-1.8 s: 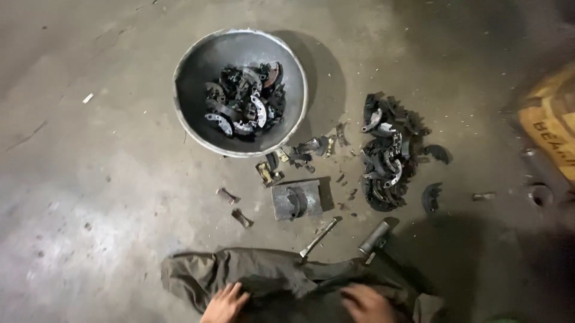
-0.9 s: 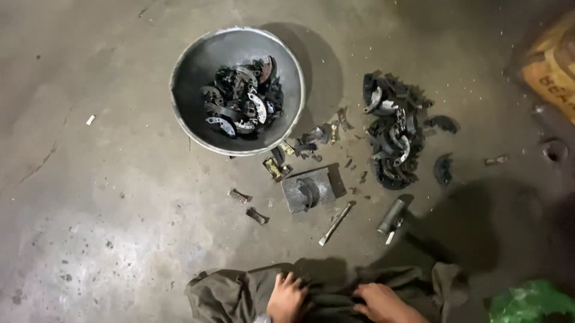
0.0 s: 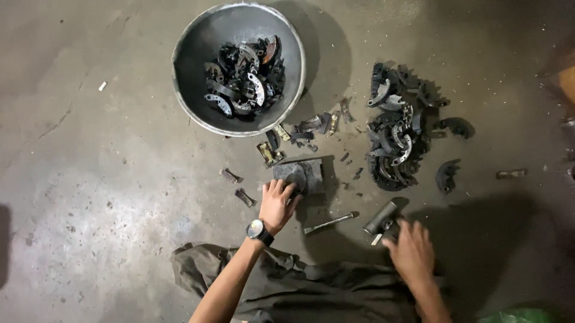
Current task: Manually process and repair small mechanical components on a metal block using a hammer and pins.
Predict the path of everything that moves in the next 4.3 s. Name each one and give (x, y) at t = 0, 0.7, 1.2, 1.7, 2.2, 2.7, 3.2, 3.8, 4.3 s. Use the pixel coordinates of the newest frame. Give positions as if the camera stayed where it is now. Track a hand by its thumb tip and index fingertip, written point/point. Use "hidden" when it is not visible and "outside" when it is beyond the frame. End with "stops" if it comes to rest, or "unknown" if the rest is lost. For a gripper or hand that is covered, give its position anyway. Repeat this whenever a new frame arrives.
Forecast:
metal hammer: (389, 228) (352, 207) (333, 178) (347, 181) (343, 197) (314, 184) (311, 182) (337, 166) (337, 162)
left hand: (298, 196)/(295, 184) (283, 179)/(282, 180) (296, 184)/(290, 178) (297, 184)/(289, 181) (298, 186)/(289, 184) (295, 187)/(284, 187) stops
right hand: (385, 242)/(402, 222) (350, 227)/(353, 230) (333, 202)/(340, 184) (331, 191)/(339, 191) (317, 189)/(329, 184) (314, 189)/(323, 183) (313, 191)/(323, 188) (334, 183)/(345, 184) (335, 184)/(348, 187)

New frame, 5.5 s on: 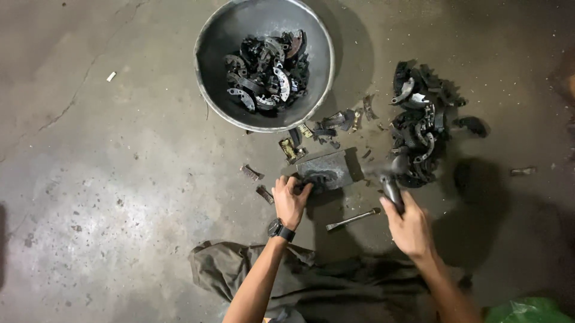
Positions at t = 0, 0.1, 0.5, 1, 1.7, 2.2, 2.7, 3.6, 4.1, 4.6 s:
metal hammer: (390, 182) (397, 200) (429, 222) (429, 225) (429, 225) (429, 225) (429, 225) (425, 225) (424, 224) (445, 202)
steel chisel: (353, 219) (353, 219) (353, 219) (353, 219) (353, 219) (353, 219) (349, 219) (377, 158) (378, 160) (379, 166)
dark curved brake shoe: (314, 179) (316, 178) (331, 176) (332, 182) (366, 188) (410, 216) (397, 177) (441, 174) stops
left hand: (310, 186)/(297, 185) (310, 186)/(297, 185) (309, 195)/(298, 177) (304, 186)/(302, 173) (315, 197)/(323, 192) (345, 218)/(350, 196) (338, 226)/(338, 217) (376, 166)/(375, 161) (375, 167)/(373, 167) (372, 172)/(377, 167)
right hand: (384, 199)/(393, 197) (397, 216)/(407, 206) (421, 234)/(433, 224) (350, 186)/(351, 172) (366, 186)/(364, 177) (364, 213)/(362, 207) (358, 174)/(363, 168) (417, 238)/(434, 224) (419, 237)/(434, 226) (435, 218)/(442, 197)

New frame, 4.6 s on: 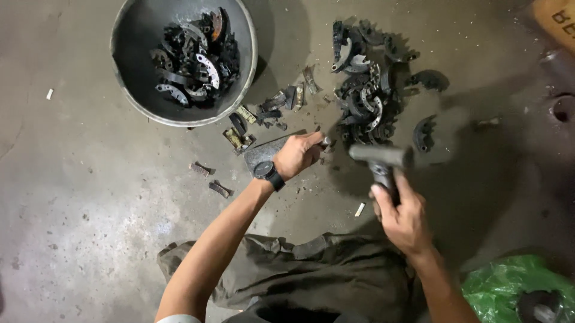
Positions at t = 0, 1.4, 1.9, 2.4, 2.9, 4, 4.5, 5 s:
metal hammer: (384, 172) (371, 175) (367, 181) (355, 185) (389, 191) (403, 173) (402, 173) (400, 170)
steel chisel: (323, 143) (318, 146) (320, 150) (320, 159) (316, 196) (332, 216) stops
dark curved brake shoe: (310, 150) (310, 150) (310, 150) (310, 150) (310, 150) (163, 80) hidden hidden
left hand: (317, 150)/(319, 144) (317, 154)/(317, 149) (319, 158)/(319, 153) (320, 159)/(326, 158) (309, 205)/(315, 192) (224, 88)/(200, 68) (315, 117)/(328, 99) (310, 124)/(315, 111)
right hand: (377, 190)/(385, 167) (364, 191)/(372, 164) (361, 197)/(370, 168) (348, 199)/(354, 183) (383, 200)/(397, 180) (398, 184)/(414, 174) (392, 184)/(410, 174) (392, 180)/(408, 174)

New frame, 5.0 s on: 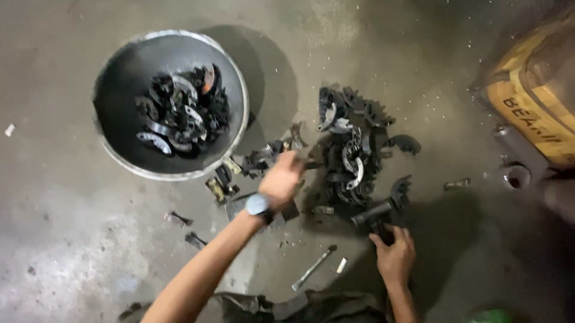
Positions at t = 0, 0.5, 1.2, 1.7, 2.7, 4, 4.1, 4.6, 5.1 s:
metal hammer: (379, 225) (365, 233) (288, 225) (280, 221) (289, 208) (328, 230) (326, 228) (329, 226) (331, 225)
worn black brake shoe: (307, 165) (252, 208) (254, 208) (252, 211) (255, 209) (177, 142) hidden hidden hidden
left hand: (296, 178)/(301, 165) (253, 219)/(249, 204) (263, 224)/(253, 222) (261, 225)/(254, 221) (261, 226)/(253, 225) (189, 146)/(180, 132) (196, 138)/(193, 129) (202, 139)/(198, 125) (153, 139)/(154, 132)
right hand: (372, 235)/(386, 228) (359, 253)/(359, 253) (277, 238)/(292, 224) (275, 230)/(287, 223) (284, 231)/(296, 224) (323, 249)/(332, 247) (323, 249)/(333, 249) (321, 243)/(336, 237) (324, 241)/(341, 235)

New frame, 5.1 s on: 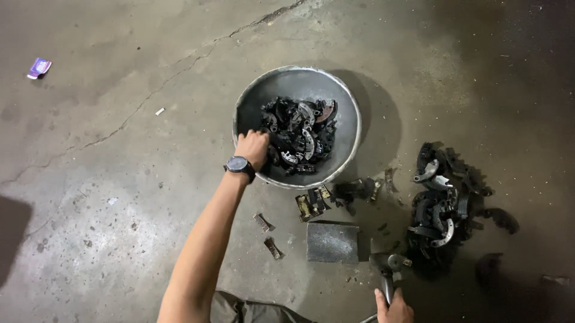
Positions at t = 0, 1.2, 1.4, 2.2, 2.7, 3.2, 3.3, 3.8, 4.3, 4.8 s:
metal hammer: (387, 276) (384, 282) (384, 280) (384, 273) (382, 278) (381, 277) (379, 277) (375, 271) (375, 279) (387, 269)
grey curved brake shoe: (428, 171) (428, 171) (428, 171) (428, 171) (428, 171) (428, 171) (428, 171) (428, 171) (430, 173) (335, 244)
left hand: (263, 147)/(265, 142) (276, 140)/(278, 130) (270, 133)/(260, 125) (266, 150)/(274, 140) (313, 135)/(307, 123) (298, 98)/(305, 87) (311, 102)/(317, 87) (400, 190)/(404, 178) (415, 191)/(415, 177) (337, 256)/(331, 245)
right hand: (378, 290)/(395, 291) (376, 296)/(388, 302) (376, 294)/(390, 297) (376, 285)/(386, 291) (373, 291)/(386, 292) (372, 292)/(384, 296) (372, 290)/(382, 298) (369, 286)/(377, 293) (369, 290)/(375, 298) (379, 286)/(385, 291)

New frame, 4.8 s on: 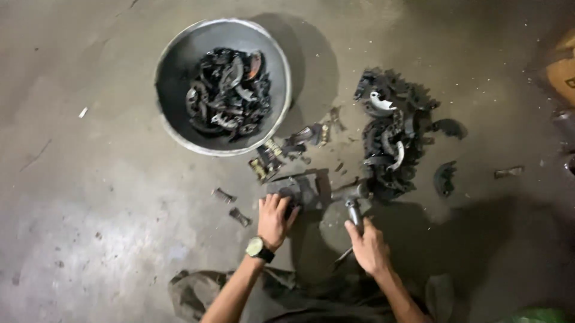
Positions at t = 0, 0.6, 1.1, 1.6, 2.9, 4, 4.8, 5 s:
metal hammer: (353, 205) (320, 195) (332, 187) (328, 197) (321, 191) (329, 207) (330, 204) (340, 205)
left hand: (298, 208)/(290, 199) (300, 209)/(294, 198) (297, 209)/(292, 198) (298, 211)/(293, 200) (294, 208)/(289, 198) (294, 211)/(291, 202) (287, 208)/(281, 199) (284, 196)/(288, 203)
right hand: (347, 223)/(356, 226) (317, 211)/(329, 209) (328, 211)/(341, 205) (323, 219)/(333, 206) (316, 212)/(328, 207) (312, 214)/(321, 201) (328, 223)/(336, 215) (333, 224)/(342, 218)

